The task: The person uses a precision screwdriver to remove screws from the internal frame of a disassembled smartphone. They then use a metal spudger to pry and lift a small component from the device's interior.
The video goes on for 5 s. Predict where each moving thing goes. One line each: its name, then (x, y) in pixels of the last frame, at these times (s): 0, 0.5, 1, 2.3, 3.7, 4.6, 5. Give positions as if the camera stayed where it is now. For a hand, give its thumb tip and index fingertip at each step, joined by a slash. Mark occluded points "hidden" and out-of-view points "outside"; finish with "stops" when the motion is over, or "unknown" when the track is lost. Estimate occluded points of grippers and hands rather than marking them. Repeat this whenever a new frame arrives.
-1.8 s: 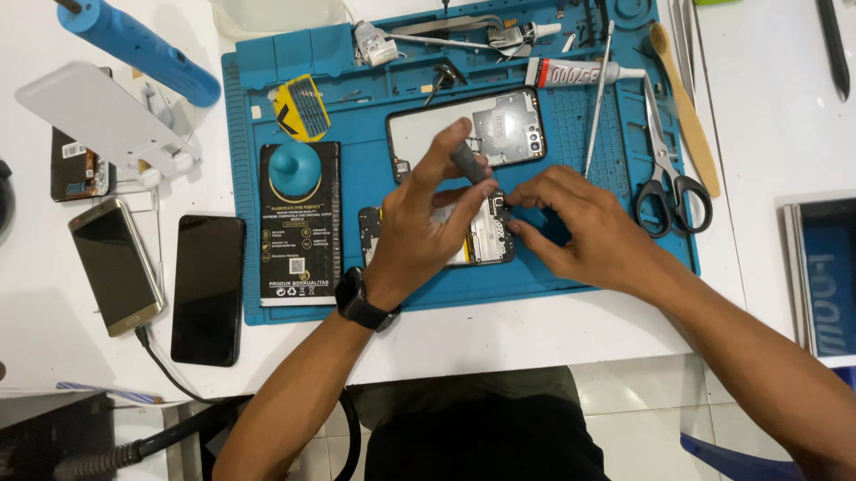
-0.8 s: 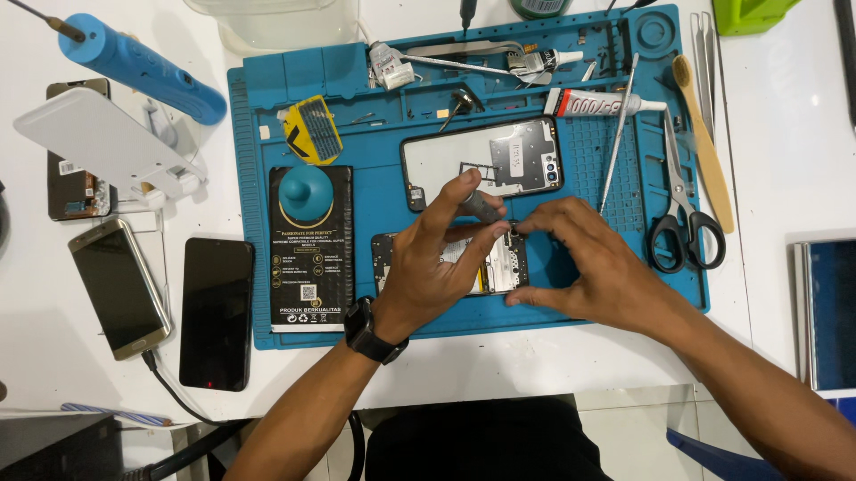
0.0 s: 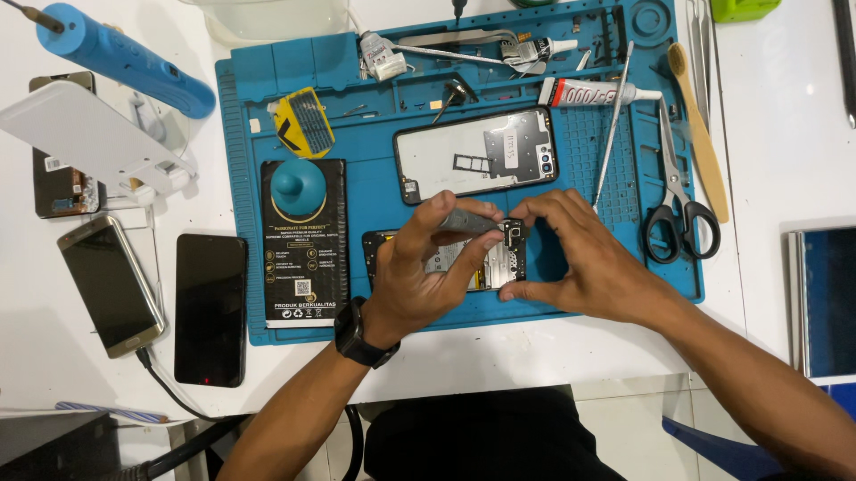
gray precision screwdriver: (473, 224) (472, 216) (487, 213) (515, 218) (509, 216) (482, 228) (480, 227)
left hand: (487, 241)/(447, 187) (486, 232)/(452, 180) (498, 230)/(480, 178) (530, 230)/(535, 182) (525, 237)/(520, 184) (507, 249)/(455, 185) (507, 246)/(455, 185)
right hand: (508, 295)/(511, 214) (508, 295)/(509, 213) (506, 298)/(507, 215) (530, 193)/(527, 187) (560, 192)/(556, 183) (530, 257)/(534, 225) (530, 254)/(537, 224)

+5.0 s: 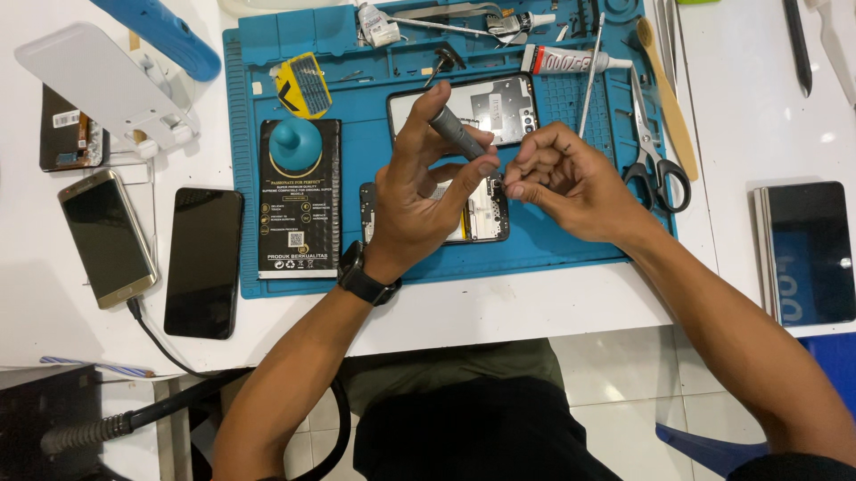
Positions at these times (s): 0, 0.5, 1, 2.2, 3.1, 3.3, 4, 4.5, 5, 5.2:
gray precision screwdriver: (464, 142) (468, 148) (480, 167) (493, 204) (505, 213) (507, 212) (509, 204) (489, 170) (475, 153) (476, 154)
left hand: (490, 167)/(441, 92) (493, 178)/(457, 105) (498, 196)/(482, 138) (516, 219)/(537, 178) (530, 231)/(536, 184) (526, 233)/(538, 187) (521, 241)/(539, 176) (500, 200)/(496, 128) (493, 178)/(449, 103) (493, 182)/(451, 106)
right hand: (512, 192)/(518, 162) (511, 197)/(520, 173) (522, 213)/(514, 196) (536, 120)/(527, 107) (506, 127)/(507, 129) (532, 131)/(530, 128) (540, 170)/(532, 145) (526, 186)/(517, 160) (517, 194)/(513, 167) (517, 194)/(511, 167)

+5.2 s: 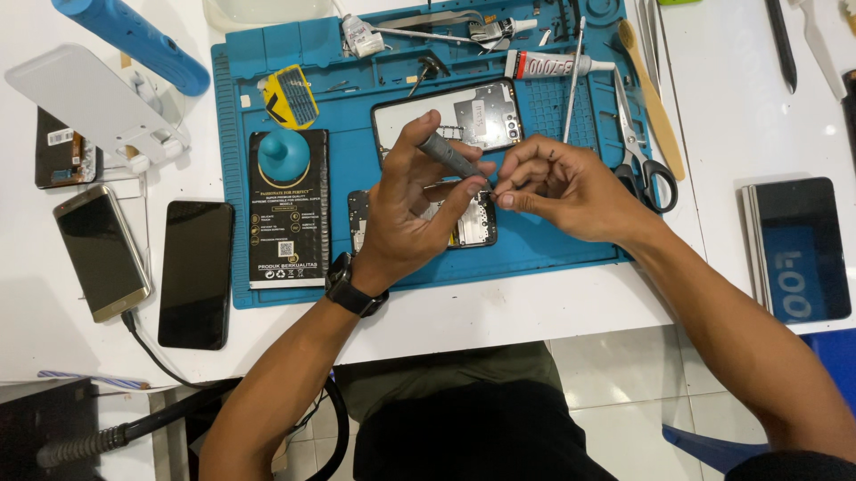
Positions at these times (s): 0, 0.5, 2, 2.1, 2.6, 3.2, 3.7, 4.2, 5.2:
gray precision screwdriver: (456, 160) (481, 197) (489, 243) (488, 232) (495, 233) (490, 239) (491, 236) (492, 218) (443, 144)
left hand: (475, 188)/(428, 114) (498, 227)/(491, 151) (500, 253)/(524, 229) (502, 242)/(521, 212) (496, 247)/(521, 218) (509, 258)/(527, 217) (492, 252)/(519, 225) (494, 240)/(513, 187) (467, 166)/(410, 96)
right hand: (502, 199)/(495, 172) (514, 239)/(489, 212) (488, 141)/(493, 140) (487, 141)/(496, 143) (489, 131)/(493, 136) (524, 171)/(533, 165) (531, 188)/(516, 172) (511, 191)/(501, 173) (499, 186)/(501, 155)

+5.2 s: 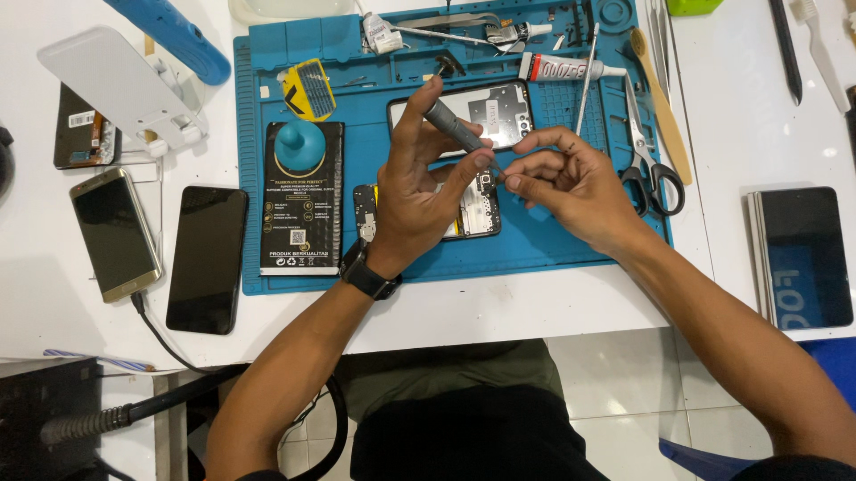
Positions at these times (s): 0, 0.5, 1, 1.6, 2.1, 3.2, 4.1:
gray precision screwdriver: (463, 136) (477, 139) (484, 135) (503, 134) (506, 145) (507, 139) (514, 155)
left hand: (484, 160)/(434, 87) (497, 167)/(465, 100) (497, 159)/(483, 99) (514, 153)/(520, 97) (511, 160)/(533, 103) (494, 154)/(521, 113) (523, 173)/(541, 126)
right hand: (512, 183)/(515, 153) (505, 182)/(515, 155) (515, 186)/(512, 159) (523, 168)/(530, 144) (525, 161)/(523, 137) (510, 171)/(507, 66) (542, 123)/(502, 97)

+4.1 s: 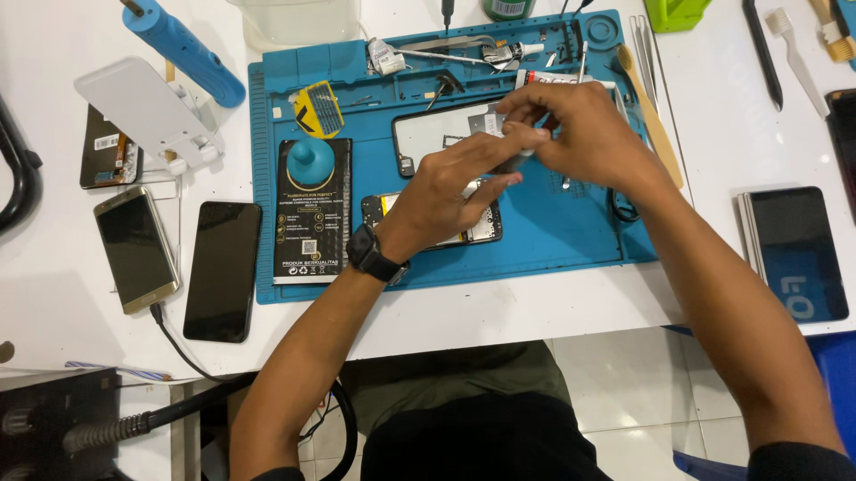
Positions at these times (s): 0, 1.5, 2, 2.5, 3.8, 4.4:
gray precision screwdriver: (511, 163) (377, 123) (377, 123) (387, 108) (383, 127) (383, 127)
disassembled smartphone: (432, 219) (432, 219) (432, 219) (432, 219) (468, 176) (456, 147)
phone back cover: (460, 135) (465, 133) (460, 131) (456, 135) (486, 107) (486, 107)
black SIM tray: (456, 140) (545, 94) (523, 179) hidden (528, 184) (528, 184)
left hand: (520, 180)/(535, 136) (411, 148)/(388, 125) (410, 140)/(384, 111) (374, 122)/(385, 96) (460, 194)/(479, 163) (473, 162)/(470, 135)
right hand: (536, 135)/(499, 113) (551, 107)/(555, 98) (532, 187)/(529, 176) (504, 169)/(504, 156) (496, 165)/(493, 141) (550, 158)/(577, 165)

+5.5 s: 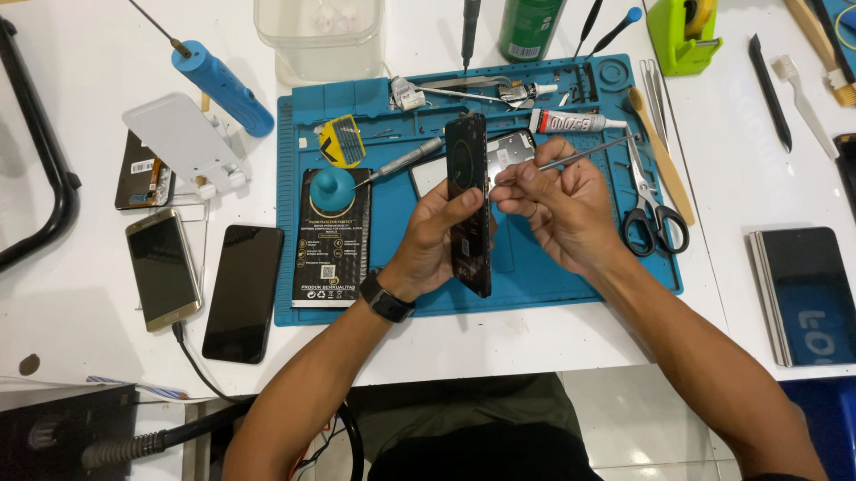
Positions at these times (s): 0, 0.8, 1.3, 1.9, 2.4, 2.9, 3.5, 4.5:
disassembled smartphone: (469, 203) (474, 209) (474, 208) (473, 206) (474, 205) (473, 205) (469, 183) (496, 180)
metal spudger: (567, 160) (571, 164) (584, 159) (586, 157) (586, 158) (586, 157) (582, 123) (610, 242)
left hand: (478, 191)/(479, 196) (488, 198)/(491, 196) (491, 197)/(490, 190) (492, 202)/(488, 190) (492, 202)/(488, 188) (494, 200)/(486, 195) (474, 193)/(471, 163) (497, 194)/(489, 170)
right hand: (525, 171)/(535, 165) (522, 174)/(542, 168) (526, 172)/(553, 163) (528, 171)/(555, 162) (529, 170)/(557, 163) (532, 168)/(558, 160) (539, 166)/(553, 145) (514, 183)/(512, 165)

